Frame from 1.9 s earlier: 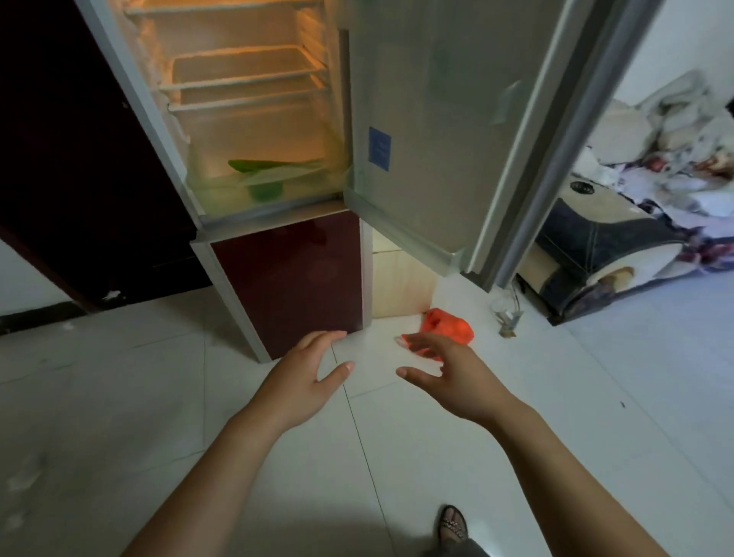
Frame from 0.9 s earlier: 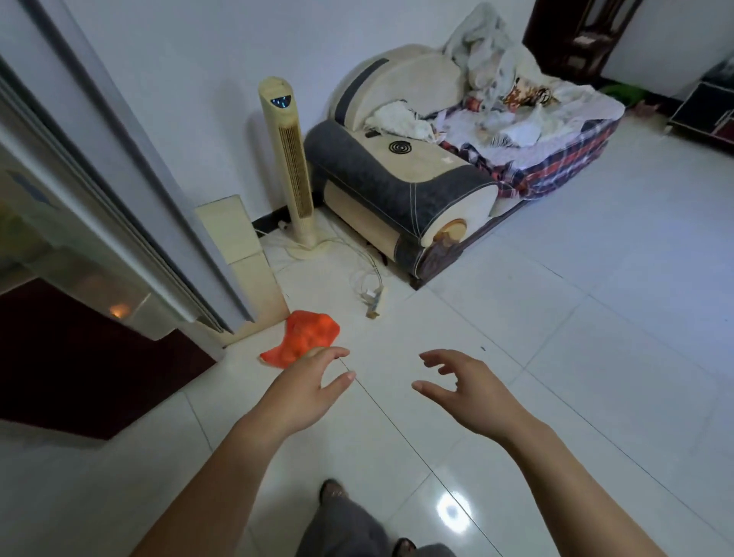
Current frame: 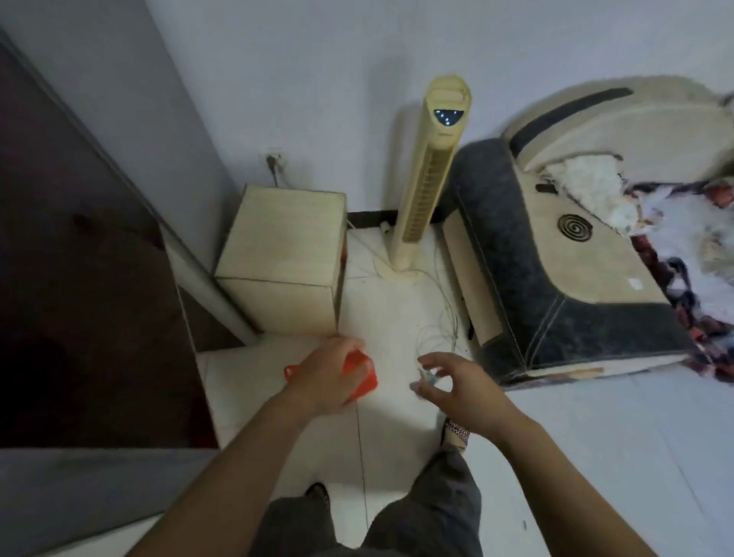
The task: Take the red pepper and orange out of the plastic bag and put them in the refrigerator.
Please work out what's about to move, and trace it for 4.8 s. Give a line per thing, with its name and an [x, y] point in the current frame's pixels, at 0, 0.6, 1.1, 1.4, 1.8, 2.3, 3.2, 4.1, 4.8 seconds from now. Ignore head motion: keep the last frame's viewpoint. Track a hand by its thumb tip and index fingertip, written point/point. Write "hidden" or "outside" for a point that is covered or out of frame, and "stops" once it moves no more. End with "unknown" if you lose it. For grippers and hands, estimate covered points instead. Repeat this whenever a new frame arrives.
red plastic bag: [358, 374] [358, 374] [340, 379] [341, 382] [345, 380] [347, 385] [353, 379] stops
left hand: [374, 361]/[368, 346] [329, 342]/[322, 339] [319, 370]/[314, 364] [334, 380]/[335, 383] [332, 374]/[331, 375] [336, 396]/[318, 385] [345, 395]/[338, 384] [351, 386]/[349, 382] [342, 373]/[337, 364]
right hand: [409, 384]/[415, 356] [363, 337]/[358, 327] [331, 363]/[321, 351] [349, 365]/[349, 367] [340, 357]/[338, 356] [352, 373]/[340, 359] [362, 372]/[353, 366] [361, 369]/[354, 358] [355, 356]/[351, 346]

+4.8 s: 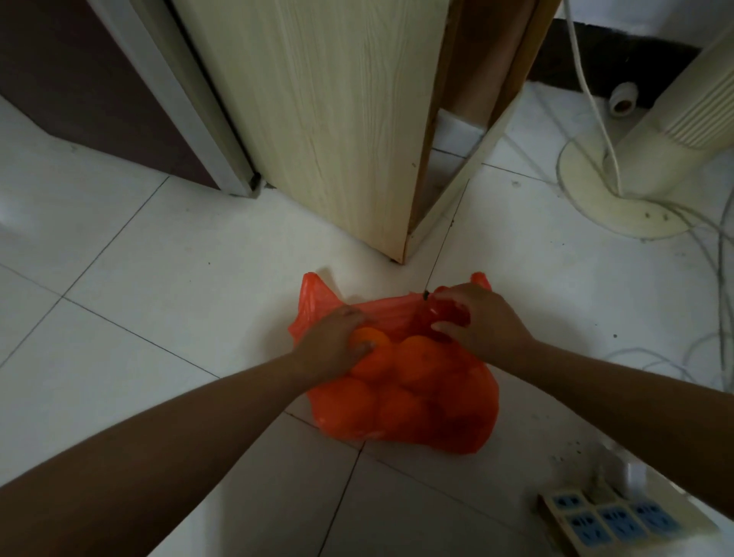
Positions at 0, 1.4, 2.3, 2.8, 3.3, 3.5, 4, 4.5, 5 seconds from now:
red plastic bag: [401, 377] [396, 386] [396, 368] [400, 365] [403, 368] [390, 370] [393, 360] [382, 376] [382, 376]
red bell pepper: [445, 314] [329, 332] [330, 383] [324, 366] [341, 401] [323, 351] [318, 320] [292, 332] [285, 331]
orange: [372, 351] [372, 351] [372, 351] [372, 351] [372, 351] [372, 351] [372, 351] [355, 321] [369, 320]
left hand: [373, 343]/[373, 317] [356, 326]/[343, 290] [354, 394]/[337, 334] [348, 368]/[336, 318] [356, 406]/[350, 352] [338, 353]/[328, 312] [331, 337]/[316, 290] [311, 362]/[300, 309] [307, 356]/[295, 306]
right hand: [430, 322]/[431, 292] [378, 332]/[384, 268] [401, 431]/[387, 355] [400, 394]/[401, 324] [416, 370]/[417, 341] [419, 347]/[411, 337] [399, 326]/[399, 299] [370, 330]/[363, 290] [393, 325]/[388, 288]

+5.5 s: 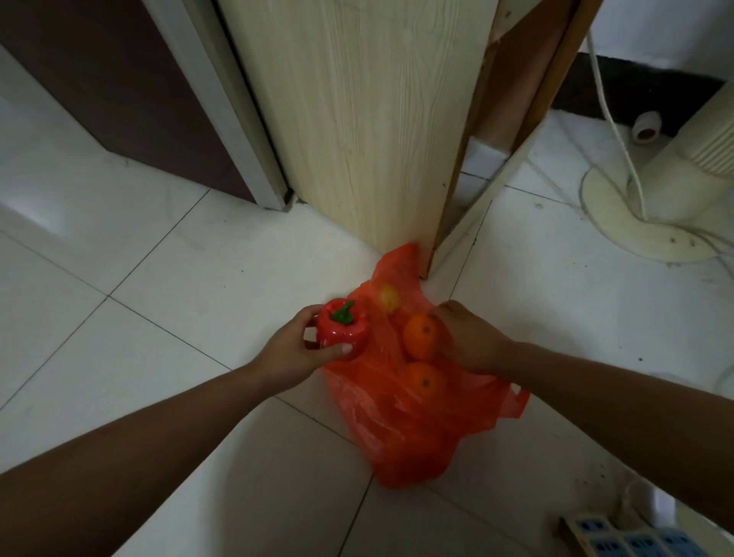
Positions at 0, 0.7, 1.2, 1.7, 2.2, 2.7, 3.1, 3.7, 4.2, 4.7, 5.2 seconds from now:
red bell pepper: [342, 325] [343, 293] [336, 199] hidden hidden hidden hidden hidden hidden hidden hidden
orange: [424, 336] [430, 305] hidden hidden hidden hidden hidden hidden hidden hidden hidden
left hand: [350, 344]/[338, 304] [353, 305]/[336, 273] [362, 245]/[322, 194] unknown
right hand: [429, 347]/[430, 321] [417, 334]/[421, 277] [486, 243]/[500, 138] unknown

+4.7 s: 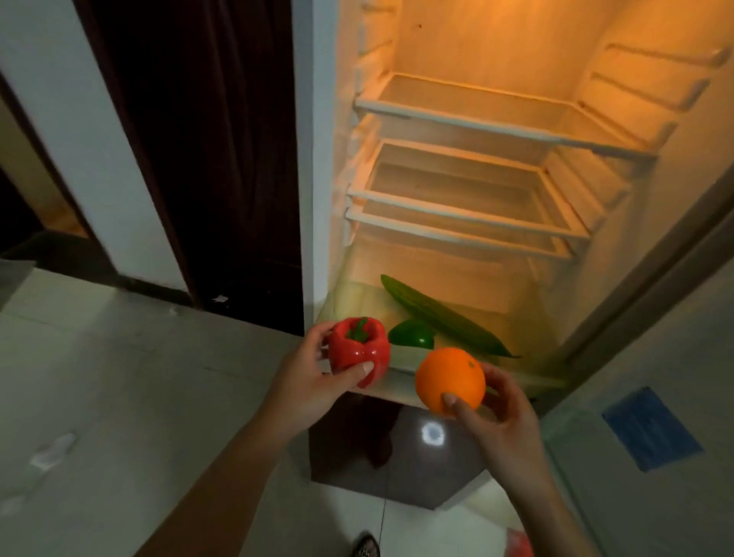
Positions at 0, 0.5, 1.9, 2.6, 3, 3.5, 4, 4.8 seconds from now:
red bell pepper: [359, 349] [388, 297] [372, 282] stops
orange: [450, 381] [470, 313] [470, 223] [491, 147] [482, 68] [438, 58] [421, 63] [424, 65]
left hand: [374, 371]/[349, 327] [398, 314]/[383, 284] [413, 210]/[411, 181] [422, 150]/[423, 121] [429, 104]/[428, 106] [421, 108]/[422, 105] [418, 116]/[421, 104] [420, 117]/[421, 107]
right hand: [443, 400]/[469, 366] [462, 323]/[488, 298] [461, 236]/[489, 203] [481, 161]/[518, 119] [476, 72]/[510, 38] [434, 55]/[452, 33] [415, 60]/[433, 45] [456, 77]/[474, 52]

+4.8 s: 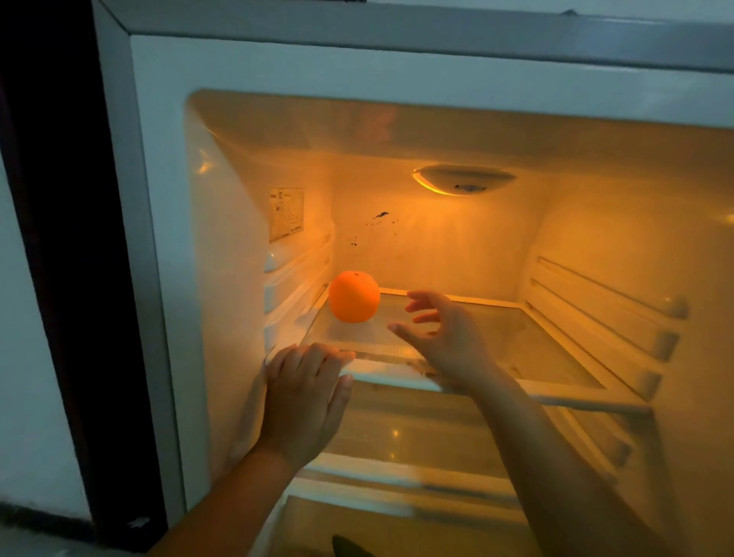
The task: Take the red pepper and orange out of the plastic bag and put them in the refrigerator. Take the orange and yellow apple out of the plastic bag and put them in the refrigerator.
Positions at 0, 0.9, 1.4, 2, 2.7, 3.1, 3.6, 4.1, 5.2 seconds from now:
left hand: [348, 375]/[350, 359] outside outside unknown
right hand: [387, 324]/[405, 292] outside outside unknown

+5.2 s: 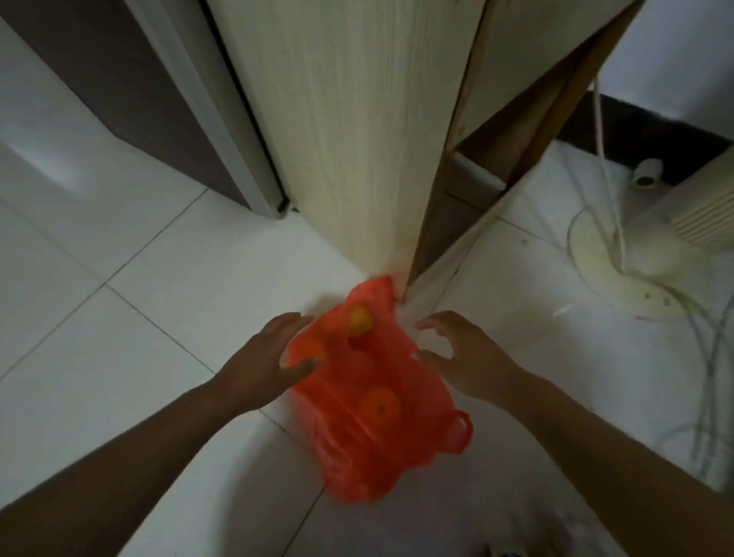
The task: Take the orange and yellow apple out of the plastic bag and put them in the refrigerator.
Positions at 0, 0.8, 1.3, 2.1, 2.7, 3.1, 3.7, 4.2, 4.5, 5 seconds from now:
red plastic bag: [369, 396] [368, 409] [380, 423] [379, 428] [378, 431] [388, 409] [396, 408] [408, 428] stops
orange: [380, 408] [380, 408] [380, 408] [380, 408] [380, 408] [380, 408] [380, 408] [380, 408] [380, 408] [413, 398]
left hand: [324, 361]/[316, 312] [318, 439]/[308, 373] [312, 450]/[354, 397] [323, 461]/[325, 422] [332, 437]/[341, 378] [332, 479]/[354, 419] [343, 401]/[318, 346] [368, 441]/[342, 368] [349, 387]/[325, 339] [357, 418]/[346, 356]
right hand: [410, 351]/[411, 322] [402, 376]/[401, 347] [397, 517]/[384, 432] [423, 502]/[417, 475] [411, 507]/[403, 448] [464, 447]/[422, 407] [416, 390]/[428, 334] [451, 432]/[453, 384] [432, 378]/[432, 350] [418, 395]/[417, 346]

